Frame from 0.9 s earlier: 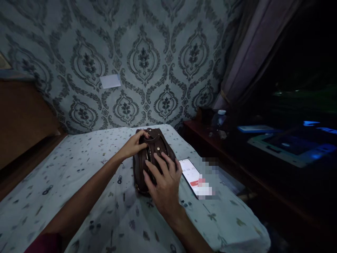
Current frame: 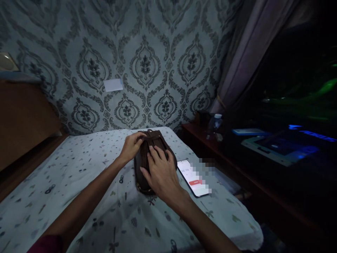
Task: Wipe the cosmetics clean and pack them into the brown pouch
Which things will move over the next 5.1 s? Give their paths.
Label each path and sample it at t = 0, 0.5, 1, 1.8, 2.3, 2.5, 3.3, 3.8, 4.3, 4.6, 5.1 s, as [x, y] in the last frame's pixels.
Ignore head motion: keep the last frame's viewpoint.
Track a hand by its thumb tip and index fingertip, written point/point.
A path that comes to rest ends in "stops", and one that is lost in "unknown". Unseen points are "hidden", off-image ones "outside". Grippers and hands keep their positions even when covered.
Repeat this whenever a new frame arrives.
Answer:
left hand: [142, 139]/[148, 137] [146, 138]/[148, 138] [149, 137]/[151, 138] [162, 134]/[160, 135] [168, 136]/[163, 138] [171, 139]/[165, 141] [152, 143]/[147, 147] [164, 146]/[166, 139] [176, 149]/[172, 153] [167, 156]/[170, 154] [155, 156]/[156, 159]
right hand: [142, 165]/[146, 153] [142, 166]/[145, 151] [142, 165]/[147, 150] [160, 175]/[162, 158] [162, 175]/[161, 158] [162, 174]/[162, 157] [160, 172]/[168, 154] [158, 176]/[177, 158] stops

